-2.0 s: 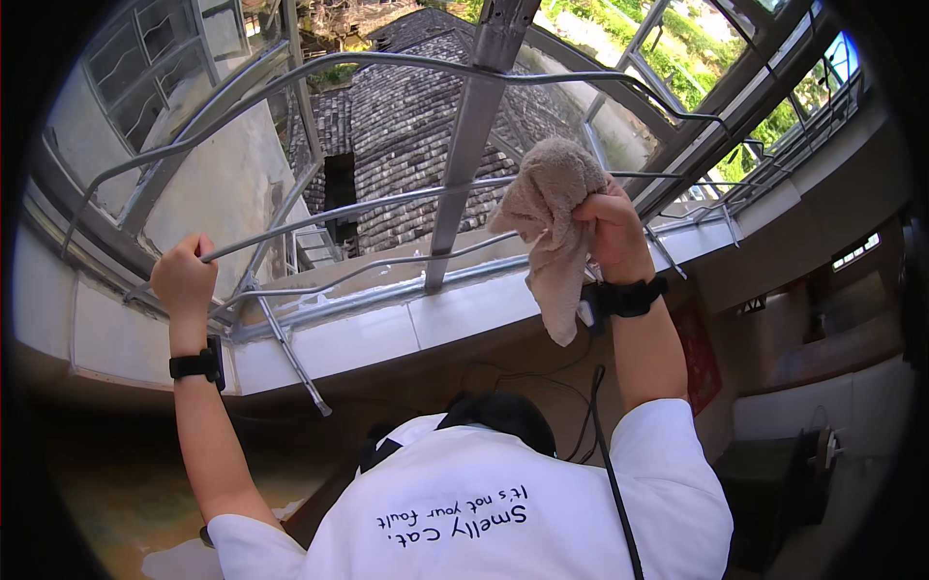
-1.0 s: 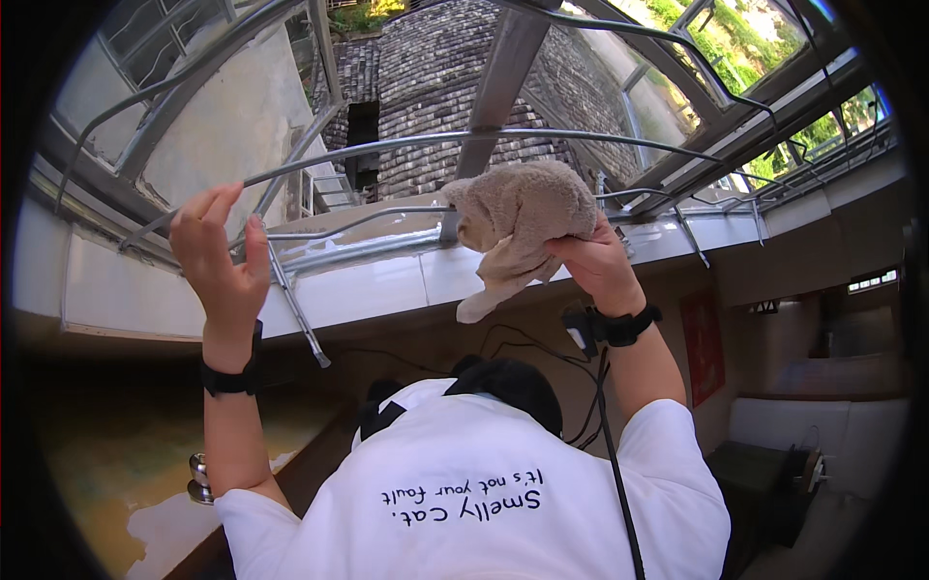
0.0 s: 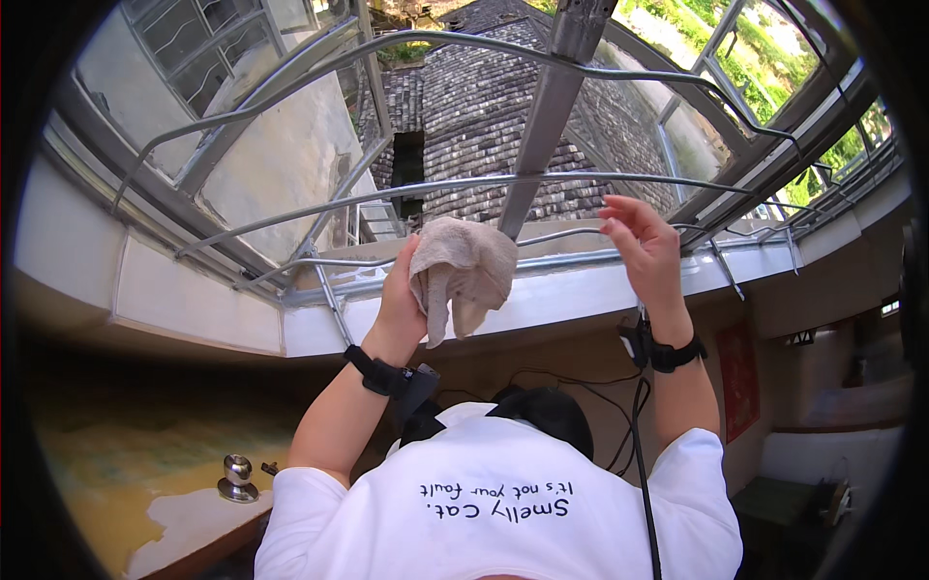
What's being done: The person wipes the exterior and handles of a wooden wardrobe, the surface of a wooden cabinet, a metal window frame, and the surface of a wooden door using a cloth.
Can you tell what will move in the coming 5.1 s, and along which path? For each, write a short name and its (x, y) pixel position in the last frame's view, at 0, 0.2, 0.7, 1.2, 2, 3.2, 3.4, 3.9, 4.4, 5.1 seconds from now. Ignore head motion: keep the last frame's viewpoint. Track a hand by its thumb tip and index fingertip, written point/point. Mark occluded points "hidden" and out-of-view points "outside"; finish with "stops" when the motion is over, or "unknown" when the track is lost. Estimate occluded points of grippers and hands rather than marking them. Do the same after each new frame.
beige cleaning cloth: (462, 268) (475, 185) (481, 219) (435, 266) (275, 222) (452, 296) (566, 182) (328, 86) (66, 194) hidden
left hand: (425, 235)/(460, 228) (447, 180)/(469, 169) (477, 232)/(487, 221) (386, 282)/(396, 213) (274, 229)/(270, 195) (321, 286)/(335, 227) (286, 289)/(279, 253) (294, 394)/(296, 373) (292, 420)/(292, 400) (303, 371)/(307, 355)
right hand: (613, 225)/(608, 204) (644, 141)/(641, 126) (618, 141)/(612, 143) (624, 145)/(615, 141) (626, 146)/(618, 142) (550, 194)/(494, 194) (600, 157)/(587, 111) (255, 127)/(252, 91) (85, 199)/(76, 178) unknown

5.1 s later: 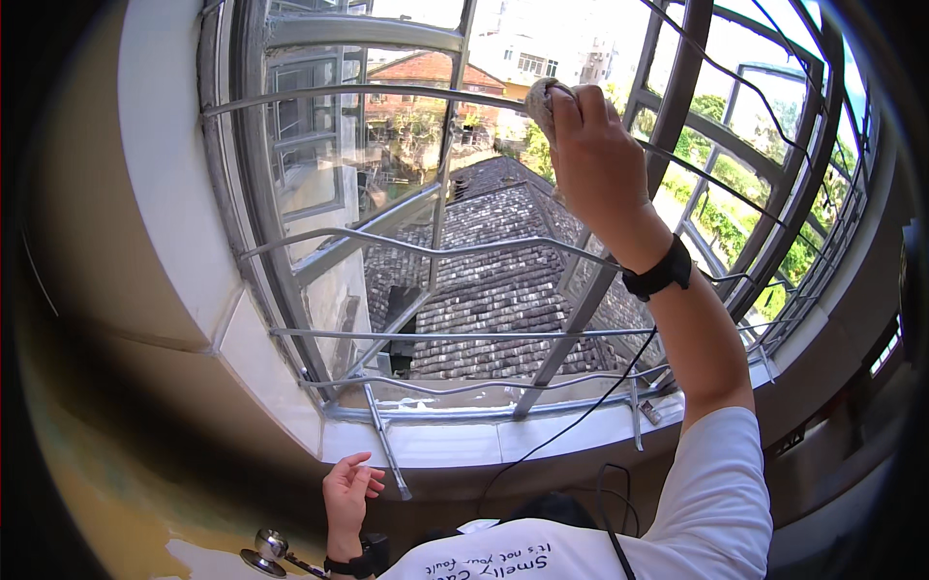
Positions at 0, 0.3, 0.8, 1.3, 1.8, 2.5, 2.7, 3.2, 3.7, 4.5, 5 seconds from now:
beige cleaning cloth: (543, 104) (659, 142) (764, 207) (817, 222) (766, 272) (714, 367) (732, 331) (702, 372) (685, 379) (683, 419) (652, 423)
left hand: (368, 467)/(371, 454) (383, 439)/(383, 423) (423, 366)/(406, 328) (428, 326)/(422, 341) (423, 322)/(415, 342) (410, 319)/(400, 335) (407, 319)/(397, 335) (402, 319)/(391, 335) (403, 320)/(392, 335) (395, 317)/(380, 329) (394, 317)/(379, 327)
right hand: (561, 125)/(566, 106) (667, 169)/(669, 136) (764, 224)/(771, 206) (818, 198)/(822, 177) (760, 287)/(766, 272) (724, 366)/(727, 353) (729, 337)/(738, 327) (698, 374)/(708, 366) (687, 388)/(693, 375) (692, 414)/(687, 404) (653, 434)/(651, 423)

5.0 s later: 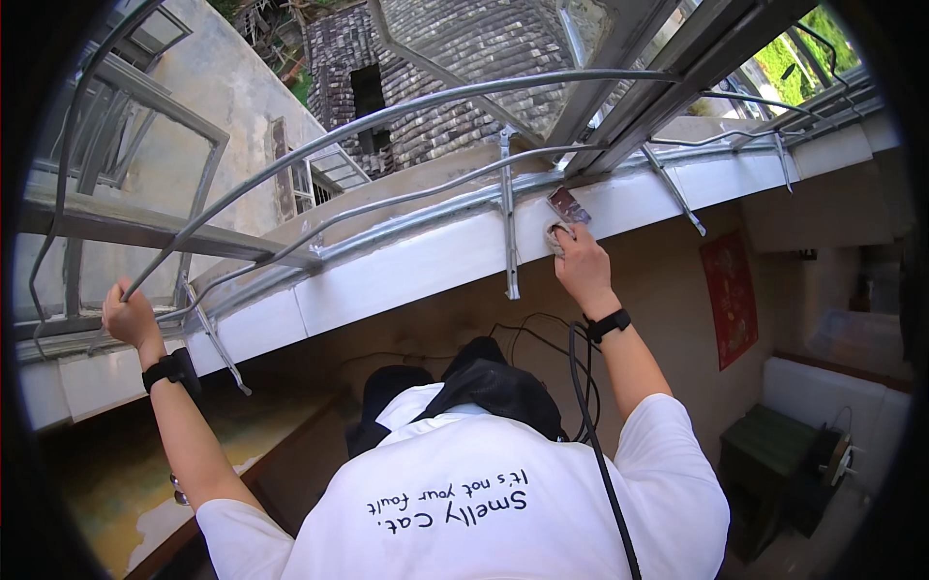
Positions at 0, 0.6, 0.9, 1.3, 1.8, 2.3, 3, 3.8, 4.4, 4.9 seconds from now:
beige cleaning cloth: (557, 238) (511, 257) (493, 274) (447, 259) (379, 267) (268, 325) (248, 307) (163, 377) (103, 363) (199, 354)
left hand: (121, 278)/(125, 287) (123, 273)/(128, 283) (131, 271)/(131, 284) (130, 346)/(103, 327) (207, 455)/(202, 446) (227, 480)/(222, 472) (228, 485)/(222, 478) (233, 488)/(226, 483) (238, 497)/(232, 491) (238, 485)/(232, 479)
right hand: (559, 257)/(555, 239) (521, 263)/(511, 241) (448, 282)/(445, 260) (462, 278)/(456, 258) (385, 288)/(387, 268) (274, 347)/(263, 344) (248, 327)/(244, 316) (174, 381)/(164, 373) (116, 377)/(98, 360) (189, 351)/(191, 335)

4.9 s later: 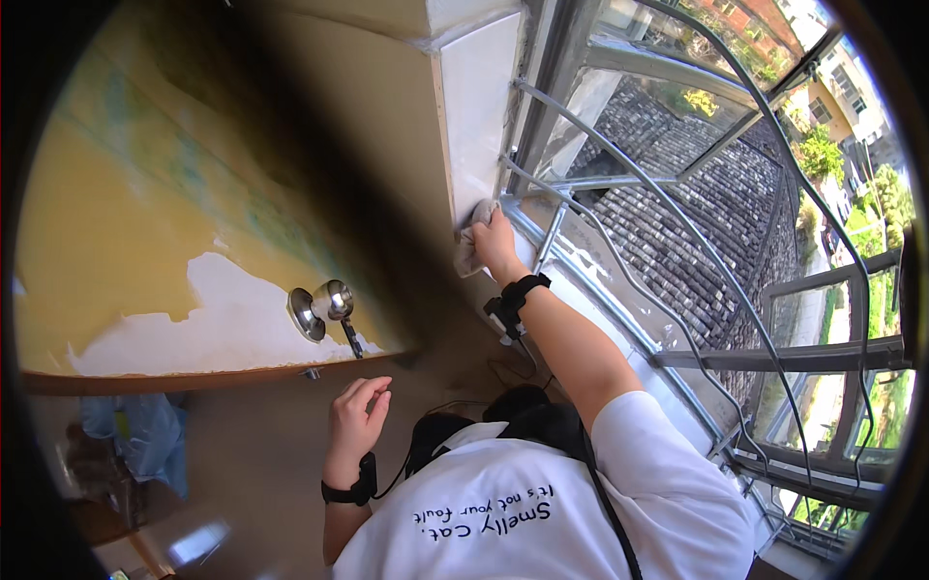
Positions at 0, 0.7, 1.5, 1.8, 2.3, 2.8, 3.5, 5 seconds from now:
beige cleaning cloth: (473, 236) (508, 169) (476, 219) (493, 236) (525, 261) (516, 251) (555, 258) (634, 324)
left hand: (387, 394)/(387, 381) (382, 396)/(382, 384) (381, 401)/(379, 389) (390, 401)/(389, 389) (384, 398)/(382, 387) (377, 409)/(375, 397) (399, 385)/(398, 373) (428, 378)/(432, 365)
right hand: (476, 225)/(486, 216) (513, 152)/(517, 144) (489, 192)/(493, 172) (503, 209)/(508, 193) (529, 227)/(529, 220) (502, 208)/(507, 206) (566, 234)/(562, 215) (634, 335)/(636, 329)

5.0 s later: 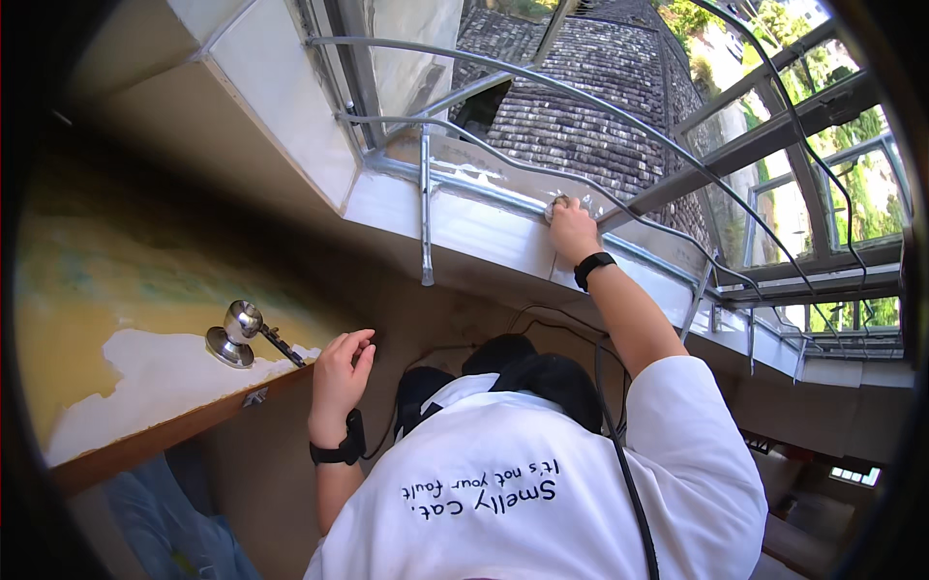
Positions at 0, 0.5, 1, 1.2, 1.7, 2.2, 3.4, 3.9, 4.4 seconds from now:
beige cleaning cloth: (556, 210) (577, 272) (641, 304) (666, 336) (722, 211) (725, 202) (601, 248) (636, 283) (615, 251)
left hand: (369, 348)/(367, 333) (485, 301)/(483, 257) (655, 248)/(659, 258) (696, 308)/(691, 299) (599, 84)/(570, 84) (587, 83)/(557, 102) (592, 82)/(555, 100) (579, 77)/(545, 94) (579, 75)/(544, 93)
right hand: (560, 221)/(560, 215) (630, 289)/(611, 245) (700, 288)/(704, 255) (680, 328)/(667, 268) (707, 229)/(727, 201) (717, 223)/(729, 194) (617, 236)/(613, 215) (654, 258)/(652, 255) (605, 252)/(606, 246)

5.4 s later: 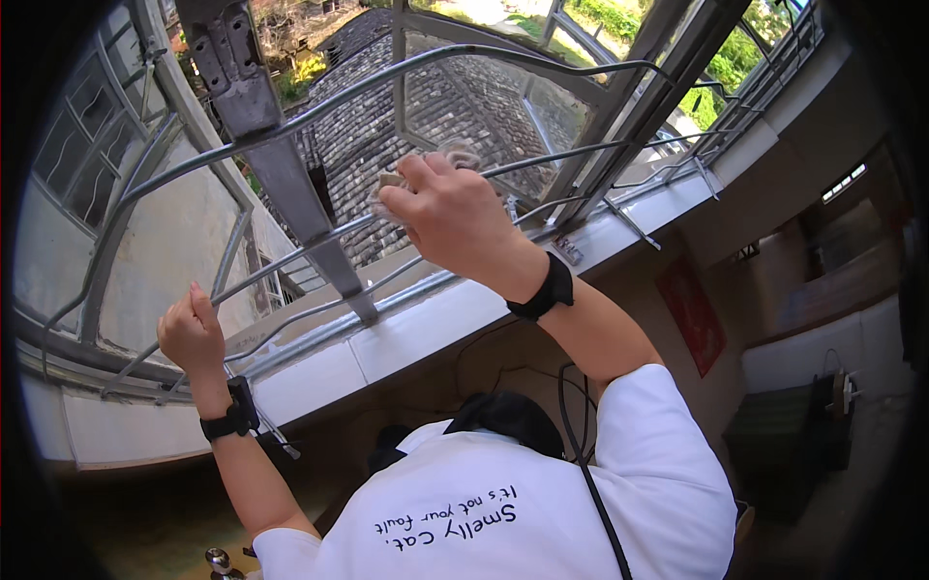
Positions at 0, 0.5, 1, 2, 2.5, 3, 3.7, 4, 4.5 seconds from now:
beige cleaning cloth: (428, 167) (597, 157) (626, 192) (717, 31) outside hidden hidden outside hidden
right hand: (411, 207)/(401, 203) (599, 156)/(607, 135) (644, 171)/(650, 151) (724, 26)/(732, 4) outside unknown

